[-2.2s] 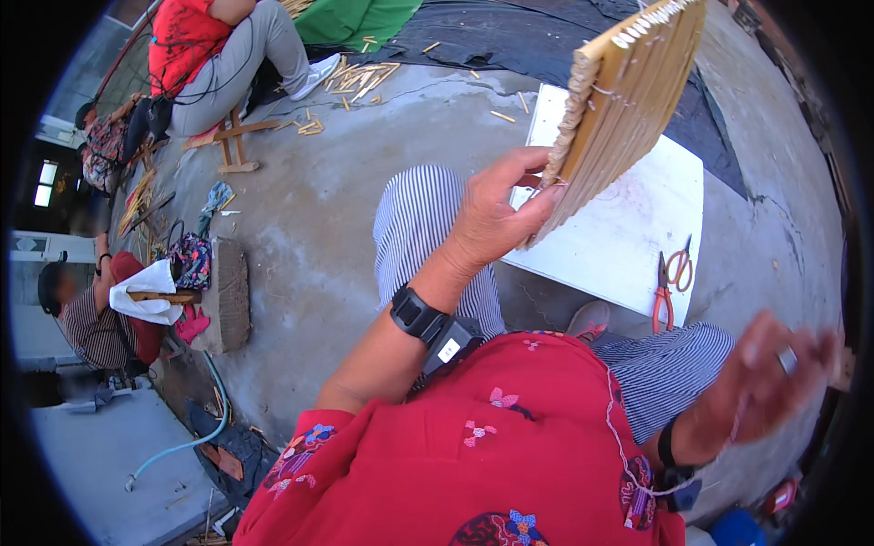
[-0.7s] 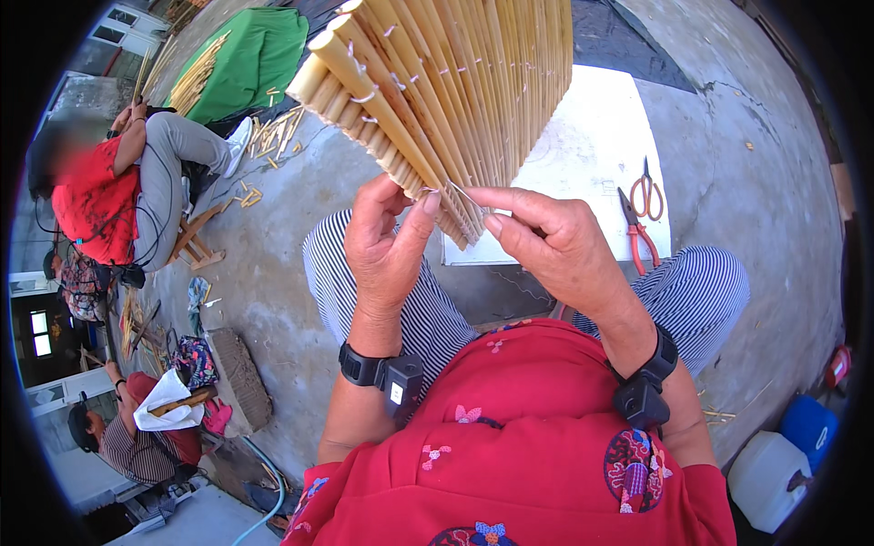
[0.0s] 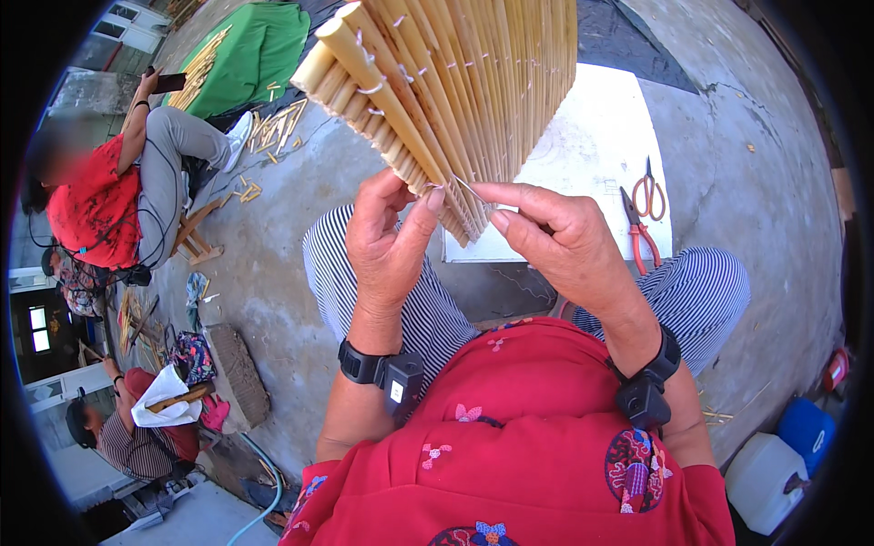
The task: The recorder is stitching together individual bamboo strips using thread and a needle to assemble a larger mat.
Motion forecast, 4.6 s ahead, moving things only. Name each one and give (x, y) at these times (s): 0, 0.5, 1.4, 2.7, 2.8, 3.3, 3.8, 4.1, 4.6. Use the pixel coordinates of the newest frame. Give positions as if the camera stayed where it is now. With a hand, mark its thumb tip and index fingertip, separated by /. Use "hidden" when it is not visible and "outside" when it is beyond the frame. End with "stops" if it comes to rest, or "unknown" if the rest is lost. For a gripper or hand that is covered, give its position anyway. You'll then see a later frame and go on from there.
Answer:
bamboo strip mat: (460, 93) (461, 92) (609, 131) (603, 138) (603, 137) (607, 146) (611, 143) (618, 142) (611, 143)
pale pink thread: (471, 221) (471, 223) (577, 321) hidden hidden hidden hidden hidden hidden
left hand: (437, 201)/(411, 164) (440, 203)/(418, 169) (538, 281)/(523, 260) (541, 275)/(528, 250) (539, 275)/(528, 252) (532, 271)/(520, 247) (531, 265)/(520, 241) (531, 264)/(521, 240) (535, 267)/(525, 247)
right hand: (495, 219)/(479, 188) (498, 224)/(484, 195) (600, 287)/(601, 307) (607, 304)/(604, 295) (606, 307)/(603, 295) (604, 304)/(600, 284) (602, 316)/(598, 278) (609, 328)/(596, 282) (598, 300)/(598, 295)

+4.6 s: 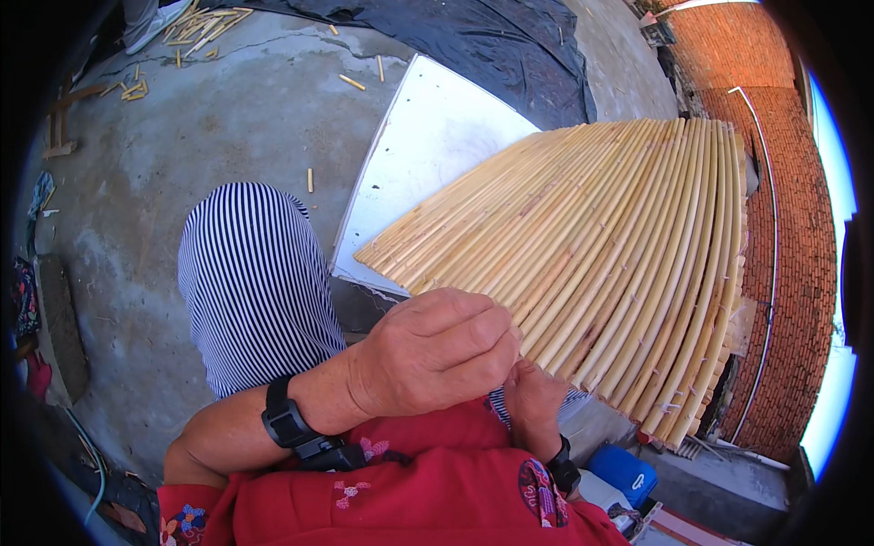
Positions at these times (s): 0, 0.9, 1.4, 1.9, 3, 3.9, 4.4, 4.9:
bamboo strip mat: (591, 259) (589, 264) (610, 233) (609, 252) (608, 260) (643, 259) (552, 186) (542, 183)
metal sewing needle: hidden hidden (502, 281) (519, 292) hidden (501, 315) (496, 293) (486, 289)
pale pink thread: hidden hidden hidden hidden hidden (481, 359) (464, 334) (470, 319)
left hand: (497, 352)/(510, 340) (493, 334)/(513, 320) (482, 328)/(493, 310) (492, 339)/(503, 319) (490, 342)/(509, 307) (481, 318)/(490, 284) (435, 284)/(433, 240) (434, 273)/(427, 229)
right hand: (503, 369)/(502, 363) (493, 350)/(496, 341) (494, 336)/(504, 326) (499, 345)/(509, 339) (501, 343)/(506, 338) (494, 355)/(505, 320) (504, 341)/(514, 310) (496, 332)/(508, 305)

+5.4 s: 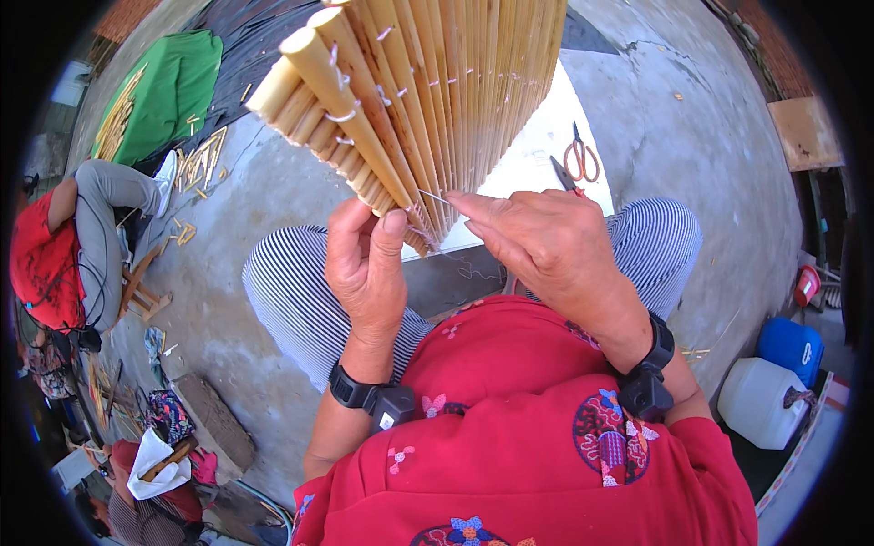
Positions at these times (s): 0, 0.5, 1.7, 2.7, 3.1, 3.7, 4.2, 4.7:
bamboo strip mat: (426, 98) (432, 96) (521, 133) (515, 145) (517, 147) (515, 143) (507, 137) (563, 117)
left hand: (398, 219)/(376, 191) (403, 219)/(381, 191) (491, 280)/(470, 263) (492, 272)/(470, 276) (493, 272)/(476, 277) (498, 269)/(478, 278) (496, 270)/(475, 254) (497, 264)/(473, 244)
right hand: (481, 231)/(456, 199) (483, 234)/(455, 200) (559, 274)/(564, 270) (571, 284)/(574, 280) (576, 283)/(579, 279) (579, 277)/(583, 273) (575, 270)/(579, 266) (567, 259)/(570, 256)

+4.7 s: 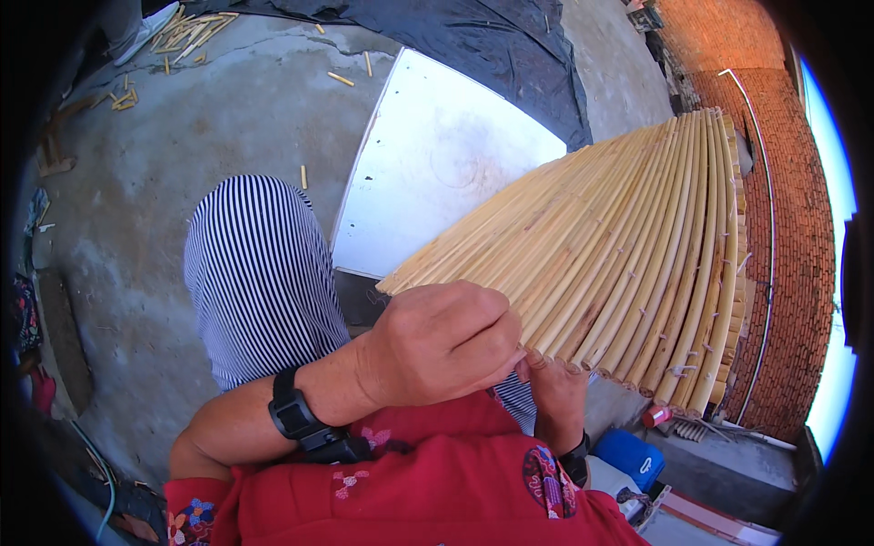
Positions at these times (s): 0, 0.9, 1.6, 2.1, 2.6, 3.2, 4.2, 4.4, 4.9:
bamboo strip mat: (608, 253) (627, 245) (604, 190) (602, 215) (539, 187) (459, 139) (439, 125) stops
red-handled pliers: hidden hidden hidden hidden hidden (543, 293) (503, 283) (513, 292) (472, 277)
metal sewing needle: hidden (518, 286) (495, 251) (512, 272) (500, 248) (491, 230) hidden hidden (449, 222)
pale pink thread: hidden hidden (512, 314) hidden hidden hidden (504, 292) stops
left hand: (510, 346)/(511, 326) (501, 333)/(512, 313) (492, 305)/(509, 276) (508, 307)/(538, 282) (529, 293)/(560, 278) (468, 255)/(493, 233) (402, 223)/(419, 203) (403, 224)/(421, 204) (402, 232)/(426, 216)
right hand: (527, 348)/(528, 345) (524, 330)/(520, 316) (539, 300)/(526, 267) (592, 278)/(561, 227) (566, 253)/(555, 219) (504, 220)/(485, 196) (496, 290)/(493, 291) (510, 300)/(498, 291) (451, 299)/(458, 290)

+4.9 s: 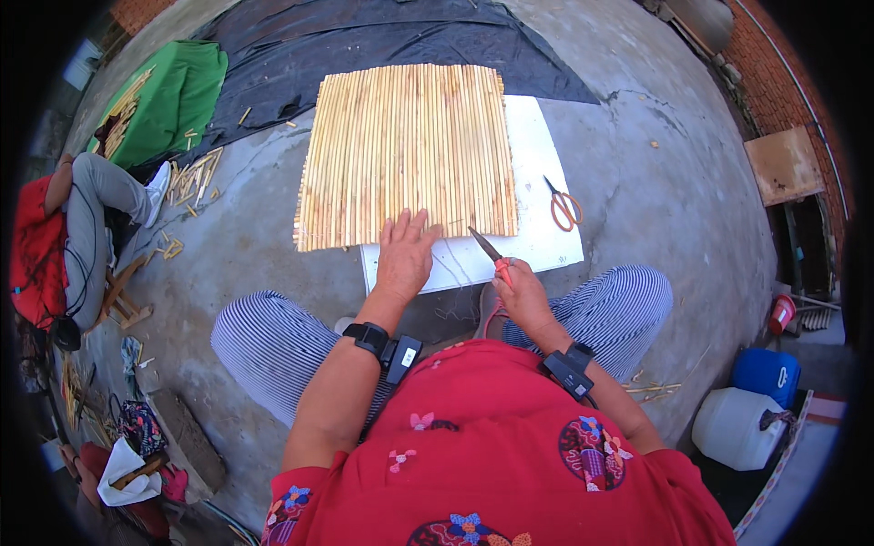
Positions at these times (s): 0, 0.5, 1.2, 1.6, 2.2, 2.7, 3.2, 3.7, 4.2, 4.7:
red-handled pliers: (497, 259) (486, 242) (481, 241) (480, 240) (495, 245) (485, 250) (502, 220) (559, 212) (547, 229) (547, 229)
metal sewing needle: (456, 221) (456, 221) (447, 223) (447, 221) (458, 225) (455, 227) (470, 201) hidden hidden hidden
pale pink thread: (451, 263) (451, 263) (451, 263) (451, 263) (451, 263) (451, 263) (462, 261) (465, 251) (471, 250) (364, 115)
left hand: (425, 250)/(438, 227) (425, 251)/(435, 225) (428, 250)/(438, 227) (439, 251)/(452, 235) (448, 264)/(467, 240) (445, 268)/(462, 247) (443, 248)/(442, 223) (439, 193)/(446, 199) (444, 186)/(454, 193) outside
right hand: (494, 286)/(500, 276) (492, 270)/(499, 252) (488, 264)/(494, 247) (482, 261)/(493, 249) (499, 269)/(509, 252) (485, 270)/(496, 255) (501, 240)/(515, 228) (546, 230)/(558, 226) (481, 255)/(473, 223) (479, 259)/(470, 230)

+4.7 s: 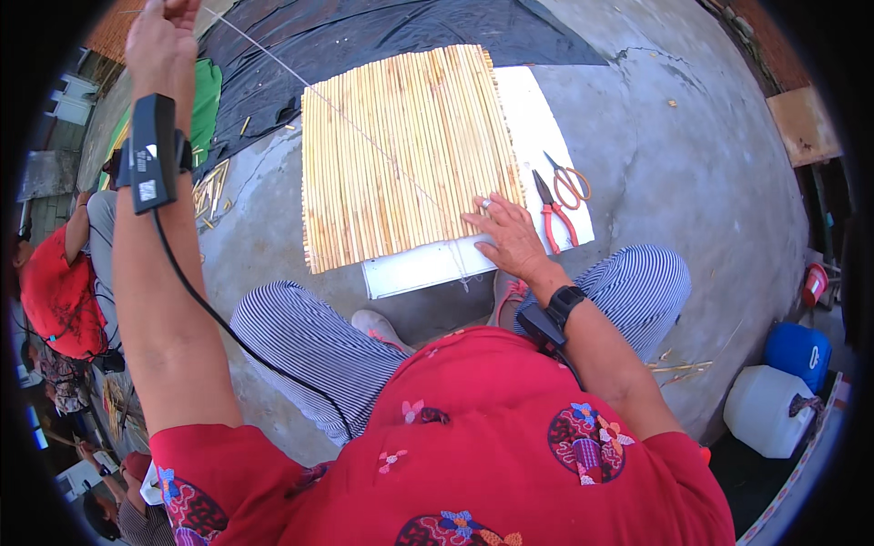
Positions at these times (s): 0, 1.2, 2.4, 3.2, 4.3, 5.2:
pale pink thread: (341, 116) (414, 157) (403, 150) (409, 150) (455, 250) (470, 291)
left hand: outside (446, 201)/(443, 208) (347, 111)/(336, 109) (439, 210)/(437, 210) (427, 189)/(422, 191) (428, 183)/(426, 184)
right hand: (482, 245)/(468, 216) (481, 243)/(470, 210) (480, 242)/(470, 212) (479, 243)/(469, 210) (477, 251)/(487, 244) (492, 305)/(488, 287)

